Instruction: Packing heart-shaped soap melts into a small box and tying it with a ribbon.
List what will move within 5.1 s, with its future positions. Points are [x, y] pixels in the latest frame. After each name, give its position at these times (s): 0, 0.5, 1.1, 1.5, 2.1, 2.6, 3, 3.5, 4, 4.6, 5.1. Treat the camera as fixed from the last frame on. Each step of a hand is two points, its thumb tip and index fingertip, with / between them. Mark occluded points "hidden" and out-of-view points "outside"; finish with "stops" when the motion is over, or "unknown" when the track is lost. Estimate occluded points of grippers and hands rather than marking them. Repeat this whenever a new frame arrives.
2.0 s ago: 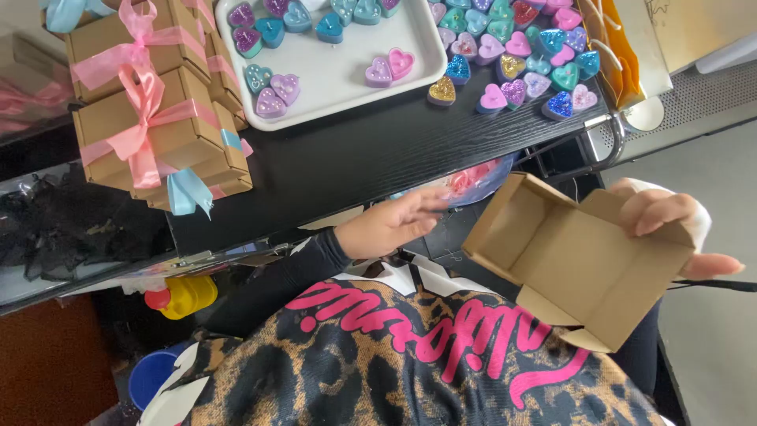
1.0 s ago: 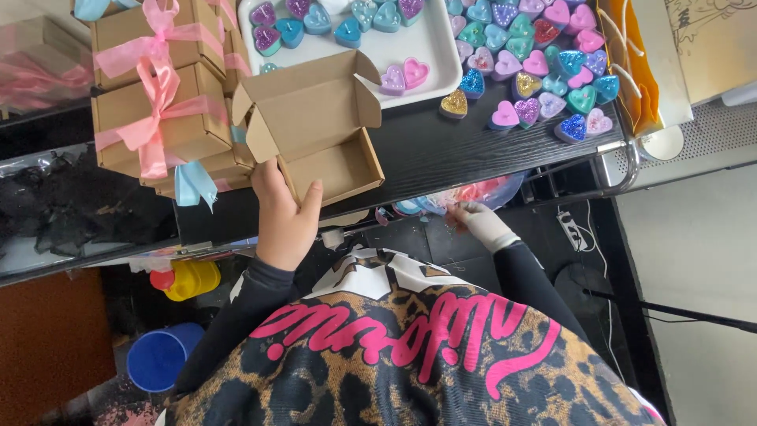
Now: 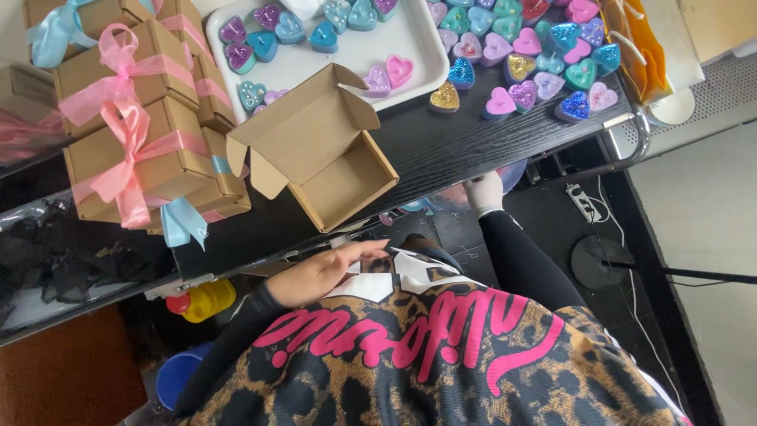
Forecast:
small open cardboard box: [319, 154] [319, 154] [319, 154] [319, 154] [319, 154] [319, 154] [319, 154] [319, 154] [319, 154] [319, 154] [282, 116]
bunch of white shredded paper: hidden [452, 191] [456, 196] [422, 194] hidden hidden hidden [391, 228] [387, 210] [382, 186] [271, 144]
left hand: [346, 257]/[381, 240] [428, 175]/[443, 180] [451, 166]/[476, 169] [444, 176]/[477, 182] [420, 161]/[464, 151] [409, 167]/[453, 147] [349, 148]/[394, 112] [340, 160]/[388, 122] [337, 153]/[413, 140] [377, 176]/[400, 156] [276, 153]/[240, 107]
right hand: [464, 172]/[466, 168] [450, 199]/[459, 198] [450, 223]/[459, 198] [429, 227]/[417, 206] [406, 209]/[391, 171] [401, 237]/[379, 208] [395, 251]/[376, 219] [397, 226]/[378, 195] [394, 170]/[381, 152] [375, 200]/[367, 136] [361, 184]/[334, 155]

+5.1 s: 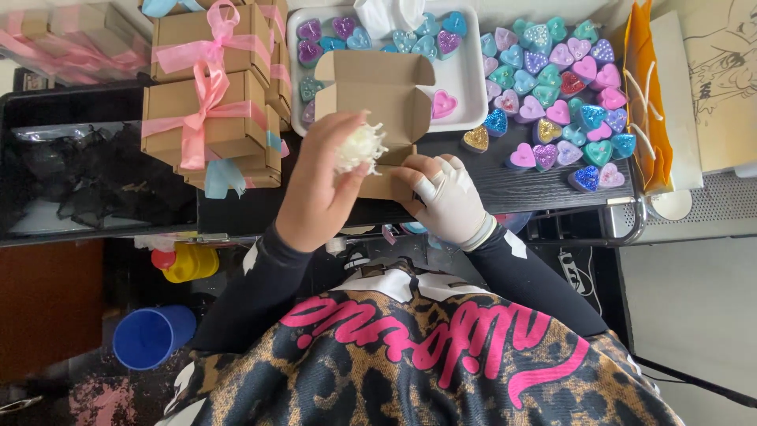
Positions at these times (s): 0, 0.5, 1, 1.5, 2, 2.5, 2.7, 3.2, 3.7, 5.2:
small open cardboard box: [384, 124] [414, 166] [421, 176] [418, 165] [426, 168] [429, 161] [427, 156] [424, 161] [419, 161] [395, 182]
bunch of white shredded paper: [358, 146] [400, 195] [419, 187] [416, 192] [415, 190] [422, 179] [420, 178] [419, 181] [412, 185] [398, 212]
left hand: [358, 155]/[344, 105] [402, 220]/[396, 205] [406, 228]/[417, 213] [400, 230]/[395, 210] [403, 222]/[397, 218] [419, 239]/[419, 203] [417, 237]/[409, 205] [415, 232]/[401, 200] [391, 223]/[385, 204] [381, 246]/[386, 233]
right hand: [409, 203]/[397, 170] [436, 239]/[430, 219] [412, 244]/[420, 213] [428, 232]/[440, 212] [434, 229]/[436, 201] [433, 226]/[433, 196] [441, 224]/[447, 198] [440, 221]/[446, 198] [436, 220]/[442, 199] [435, 236]/[458, 214]

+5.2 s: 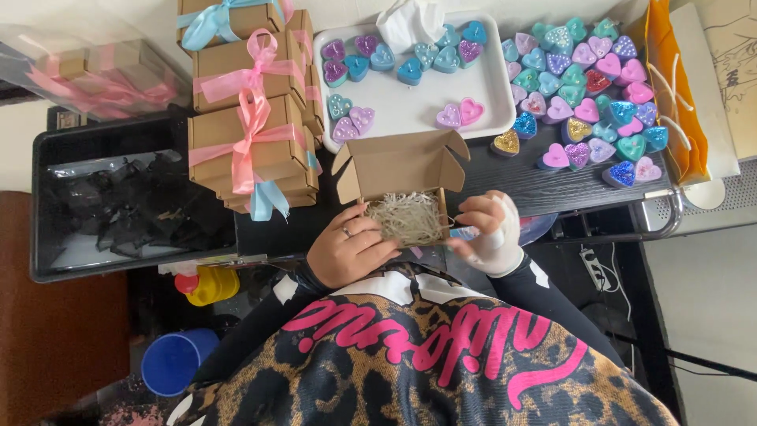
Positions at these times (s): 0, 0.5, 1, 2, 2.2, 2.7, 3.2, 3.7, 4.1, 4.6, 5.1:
small open cardboard box: [402, 189] [401, 239] [390, 211] [384, 201] [384, 203] [382, 199] [382, 201] [379, 198] [379, 195] [377, 194] [374, 188]
bunch of white shredded paper: [407, 218] [409, 251] [393, 225] [384, 222] [385, 223] [382, 221] [382, 221] [380, 220] [381, 217] [378, 215] [379, 210]
deep teal-blue heart melt: [409, 71] [409, 71] [409, 71] [409, 71] [409, 71] [400, 74] [391, 78] [394, 86] hidden hidden hidden
pale blue heart melt: [382, 57] [382, 57] [382, 57] [382, 57] [382, 57] [363, 63] [375, 101] [375, 101] [372, 103] [378, 81] [462, 181]
left hand: [392, 252]/[396, 239] [374, 267]/[386, 263] [374, 259]/[379, 251] [377, 257]/[371, 245] [378, 258]/[373, 246] [375, 255]/[369, 246] [375, 255]/[370, 243] [375, 252]/[370, 239] [375, 249]/[370, 239] stops
right hand: [444, 240]/[465, 217] [463, 146]/[474, 125] [357, 142]/[353, 103] [398, 115]/[401, 78] [375, 85]/[382, 50] [362, 76]/[363, 32] [391, 117]/[369, 57] [406, 94]/[382, 71] [389, 113]/[354, 85] [390, 89]/[365, 77] [476, 190]/[453, 174]

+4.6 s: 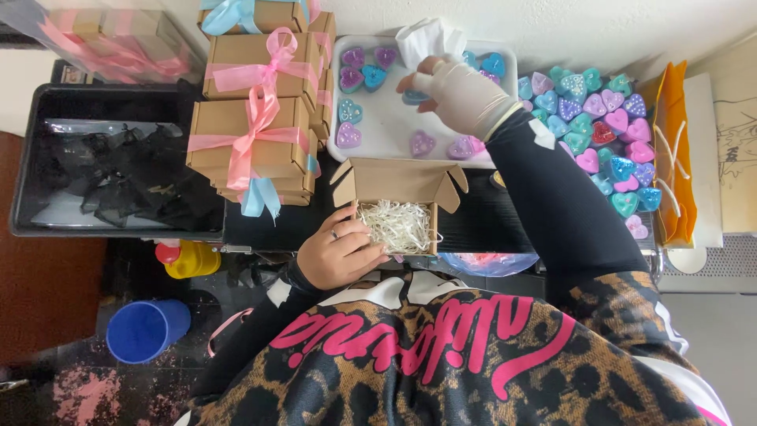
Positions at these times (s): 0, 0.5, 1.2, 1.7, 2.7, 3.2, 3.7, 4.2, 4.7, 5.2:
small open cardboard box: [396, 205] [395, 198] [407, 188] [419, 189] [432, 189] [429, 189] [434, 198] stops
bunch of white shredded paper: [394, 225] [396, 220] [408, 213] [419, 213] [430, 212] [427, 212] [416, 214] [408, 214] stops
deep teal-blue heart melt: hidden hidden hidden [505, 224] [483, 231] [469, 247] [444, 234] [434, 223] [417, 218] [423, 219]
pale blue heart melt: [414, 97] [482, 206] [487, 214] stops
left hand: [385, 258]/[383, 247] [385, 253]/[387, 244] [394, 250]/[396, 237] [400, 246]/[402, 220] [400, 243]/[398, 233] [398, 248]/[401, 235] [394, 249]/[401, 241] stops
right hand: [423, 107]/[401, 90] [489, 216]/[470, 198] [485, 237]/[487, 199] [490, 241]/[507, 202] [468, 246]/[487, 216] [458, 267]/[474, 231] [436, 247]/[444, 222] [428, 240]/[439, 217] [414, 235]/[419, 210] [420, 237]/[426, 214]

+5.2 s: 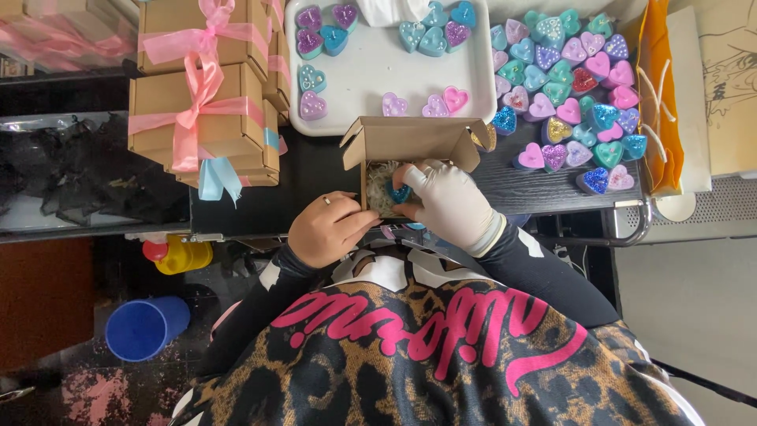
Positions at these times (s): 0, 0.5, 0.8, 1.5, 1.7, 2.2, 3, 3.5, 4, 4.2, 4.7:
bunch of white shredded paper: [381, 187] [381, 186] [415, 186] [413, 187] [411, 186] stops
pale blue heart melt: [464, 177] [464, 177] [464, 177] [460, 180] [472, 190] [462, 216] [485, 218] [465, 219] [492, 211] [488, 193] [472, 190]
right hand: [399, 210]/[402, 184] [399, 210]/[402, 181] [459, 200]/[470, 190] [451, 199]/[463, 161] [461, 206]/[475, 176] [451, 230]/[432, 186] [474, 230]/[458, 189] [458, 233]/[428, 200] [478, 229]/[482, 186] [465, 206]/[475, 171] [447, 207]/[464, 175]

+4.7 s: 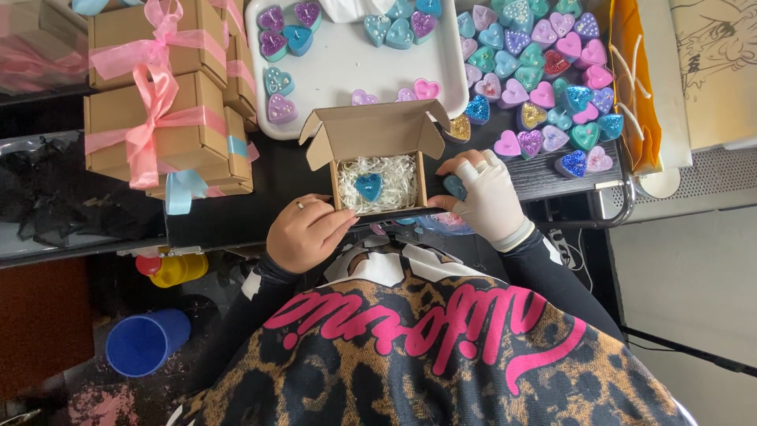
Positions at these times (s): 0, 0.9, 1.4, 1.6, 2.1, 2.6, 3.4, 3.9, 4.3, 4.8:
small open cardboard box: [377, 157] [378, 155] [377, 157] [375, 156] [380, 157] [380, 153] [383, 157] [382, 155] [381, 155] [381, 175]
bunch of white shredded paper: [390, 183] [391, 181] [390, 182] [390, 182] [365, 176] [367, 178] [371, 174] [370, 172] [381, 174] [381, 176]
pale blue heart melt: [454, 186] [455, 188] [453, 207] [431, 194] [401, 179] [399, 186] [398, 192] stops
left hand: [354, 221]/[351, 210] [356, 222]/[353, 212] [355, 222]/[352, 211] [355, 221]/[352, 212] [357, 224]/[356, 214] [360, 225]/[357, 214] [358, 224]/[357, 212] [356, 224]/[356, 210] [357, 220]/[301, 183] [373, 220]/[332, 154]
right hand: [431, 205]/[445, 172] [444, 226]/[460, 157] [446, 230]/[447, 188] [420, 223]/[428, 177] [393, 205]/[396, 159] [394, 211]/[400, 167] [399, 211]/[394, 176] [402, 209]/[398, 174] [428, 215]/[459, 181] [405, 220]/[424, 148]

